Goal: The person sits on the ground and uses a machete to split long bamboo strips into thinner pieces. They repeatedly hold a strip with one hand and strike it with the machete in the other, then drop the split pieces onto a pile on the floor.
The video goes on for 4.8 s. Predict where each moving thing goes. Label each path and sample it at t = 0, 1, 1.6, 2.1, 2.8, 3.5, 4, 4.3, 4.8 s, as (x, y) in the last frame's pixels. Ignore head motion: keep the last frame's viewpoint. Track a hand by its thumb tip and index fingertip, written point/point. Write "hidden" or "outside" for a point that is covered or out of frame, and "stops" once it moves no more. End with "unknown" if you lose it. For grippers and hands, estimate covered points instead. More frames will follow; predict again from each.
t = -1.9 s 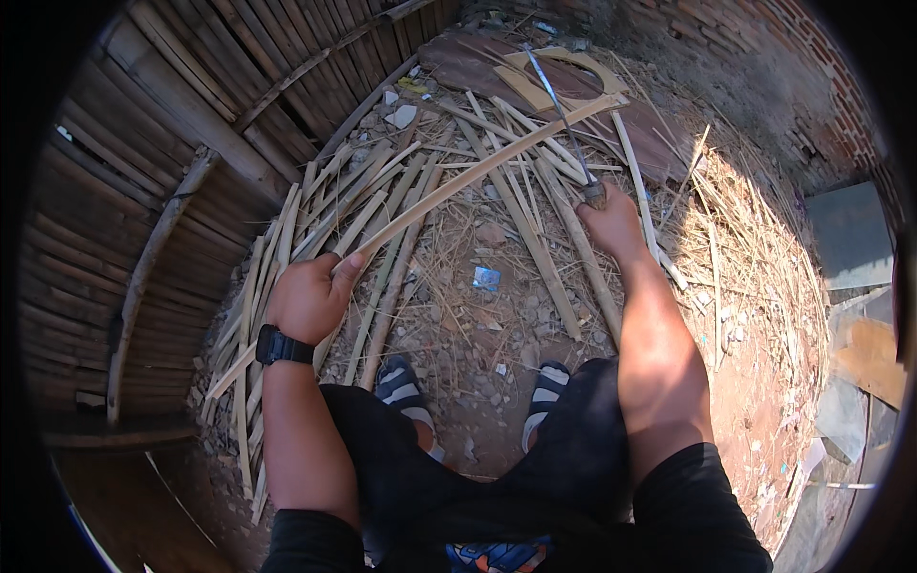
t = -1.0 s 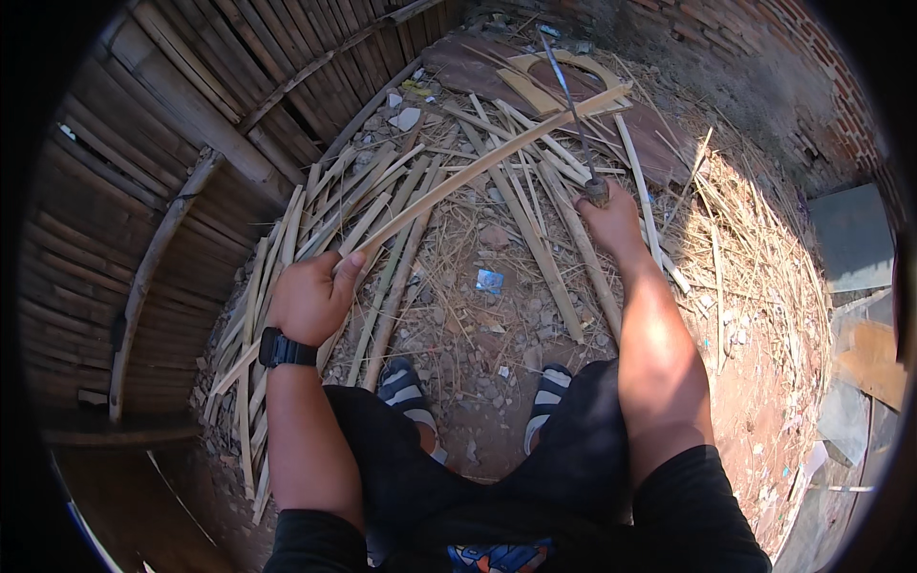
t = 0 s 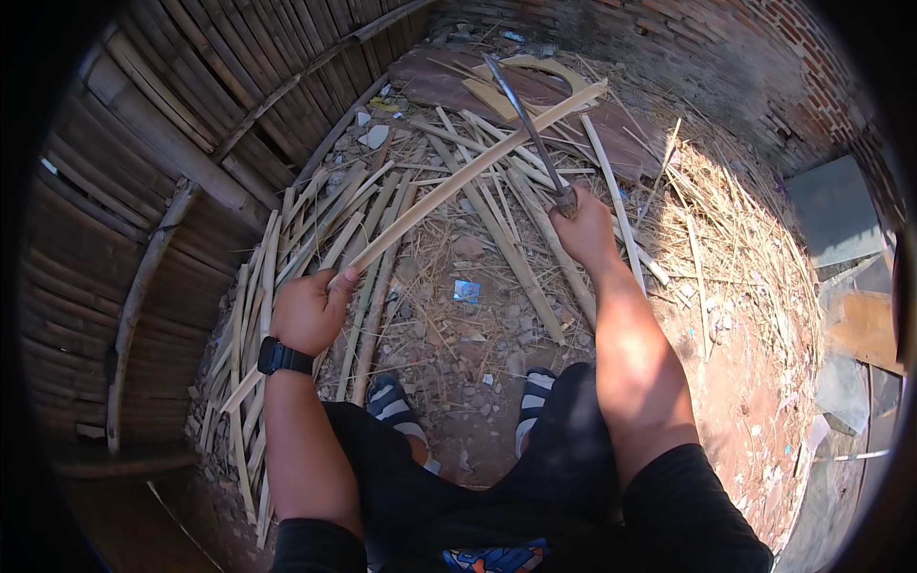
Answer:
machete: (529, 126) (388, 226) (397, 195) (390, 221) (451, 164) (409, 241) (414, 228) (460, 172) (430, 194)
long pale bamboo strip: (423, 209) (430, 200) (429, 176) (442, 207) (419, 228) (421, 223) (416, 235) (412, 228) (408, 225)
left hand: (358, 270)/(336, 297) (405, 313)/(375, 301) (399, 306)/(369, 302) (404, 323)/(375, 313) (386, 312)/(352, 305) (381, 298)/(346, 303) (379, 300)/(341, 307) (377, 296)/(338, 304) (371, 288)/(338, 302)
right hand: (562, 208)/(572, 194) (478, 252)/(479, 236) (483, 250)/(486, 236) (486, 252)/(486, 234) (509, 238)/(511, 217) (502, 264)/(503, 236) (502, 261)/(504, 240) (514, 243)/(517, 223) (515, 244)/(520, 225)

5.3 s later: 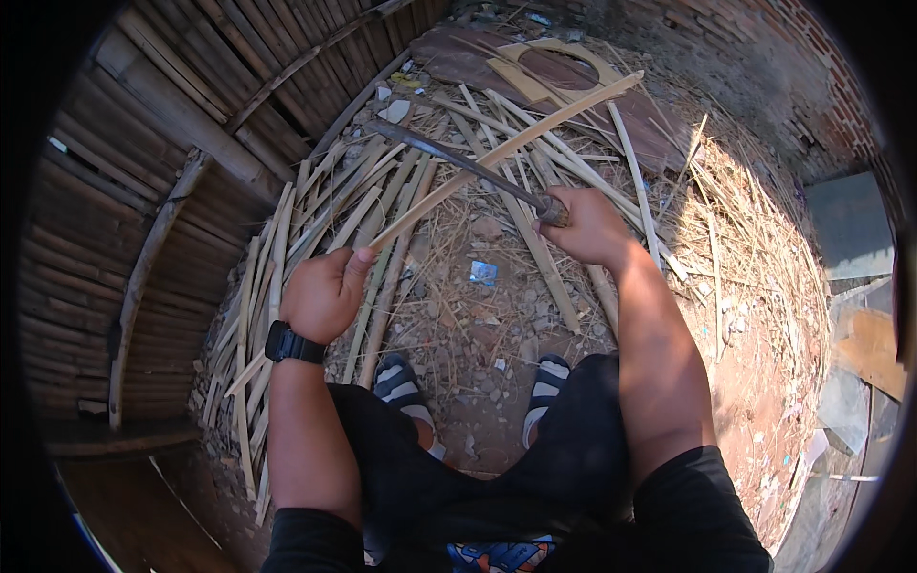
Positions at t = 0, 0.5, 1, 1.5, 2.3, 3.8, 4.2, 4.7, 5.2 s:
machete: (464, 163) (556, 120) (545, 129) (478, 163) (541, 139) (424, 191) (475, 145) (499, 138) (512, 129)
long pale bamboo strip: (437, 198) (440, 189) (438, 187) (436, 186) (441, 192) (456, 210) (438, 179) (443, 190) (457, 189)
left hand: (373, 247)/(353, 275) (370, 245)/(348, 266) (370, 242)/(341, 263) (373, 244)/(343, 265) (374, 249)/(348, 270) (418, 278)/(379, 278) (402, 272)/(369, 273) (402, 283)/(368, 287) (403, 279)/(364, 284)
right hand: (544, 225)/(551, 201) (572, 211)/(579, 195) (567, 217)/(578, 195) (546, 237)/(555, 211) (558, 223)/(569, 214) (518, 233)/(526, 220) (535, 223)/(536, 206) (565, 207)/(568, 193) (581, 195)/(585, 183)

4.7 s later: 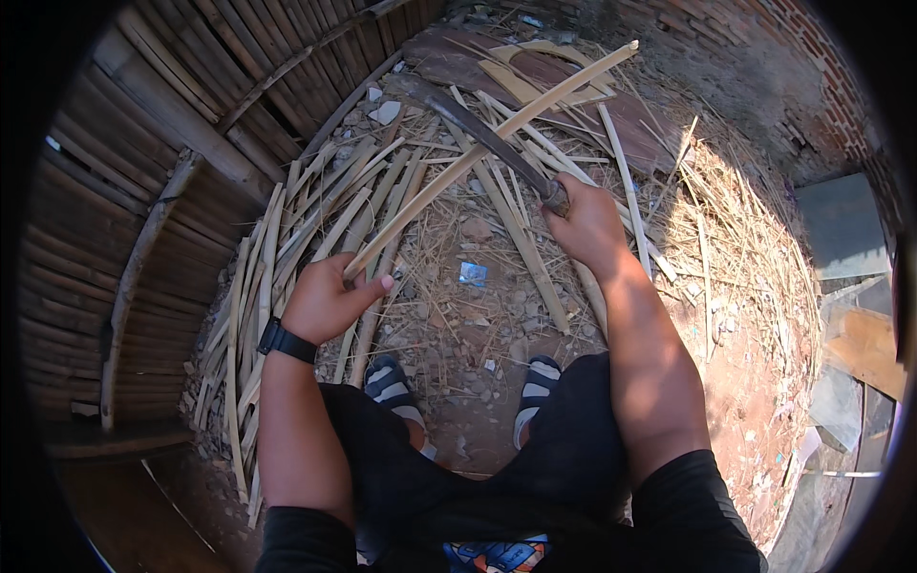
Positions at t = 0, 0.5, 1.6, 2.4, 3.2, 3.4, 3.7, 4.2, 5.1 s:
machete: (487, 139) (500, 129) (436, 176) (435, 169) (416, 182) (429, 174) (467, 130) (401, 199) (380, 258)
long pale bamboo strip: (431, 191) (445, 190) (384, 242) (382, 242) (410, 262) (405, 260) (379, 213) (334, 274) (310, 261)
left hand: (390, 284)/(356, 289) (391, 280)/(353, 285) (270, 427)/(248, 437) (273, 421)/(251, 431) (387, 294)/(335, 287) (381, 279)/(335, 254) (88, 201)/(57, 225) (64, 296)/(115, 212) (111, 275)/(190, 233)
right hand: (553, 208)/(555, 194) (569, 195)/(573, 183) (523, 217)/(530, 200) (524, 215)/(528, 195) (489, 264)/(488, 228) (491, 262)/(491, 226) (502, 243)/(511, 228) (458, 287)/(466, 266) (411, 328)/(424, 304)

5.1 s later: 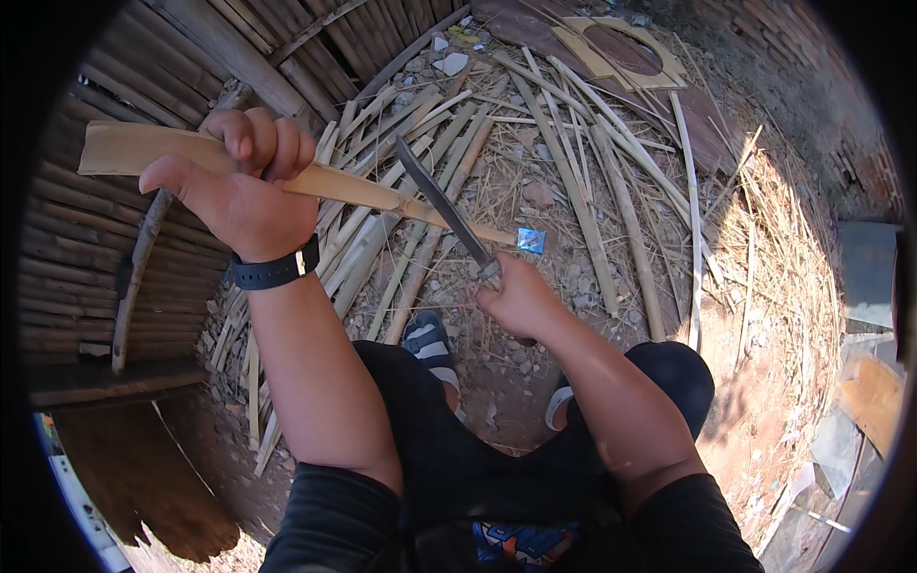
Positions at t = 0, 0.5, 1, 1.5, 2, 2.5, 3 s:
machete: (447, 211) (452, 214) (466, 238) (406, 206) (419, 222) (419, 232) (472, 241)
long pale bamboo strip: (394, 202) (389, 204) (375, 214) (377, 213) (380, 214) (358, 216) (362, 213)
left hand: (128, 206)/(240, 155) (117, 214)/(221, 160) (103, 206)/(204, 156) (99, 202)/(199, 157) (100, 197)/(207, 149) (100, 197)/(190, 161) (97, 194)/(186, 161)
right hand: (474, 290)/(488, 265) (471, 288)/(484, 262) (465, 309)/(481, 299) (437, 302)/(453, 284) (441, 311)/(458, 288) (444, 316)/(459, 299) (462, 299)/(478, 291)

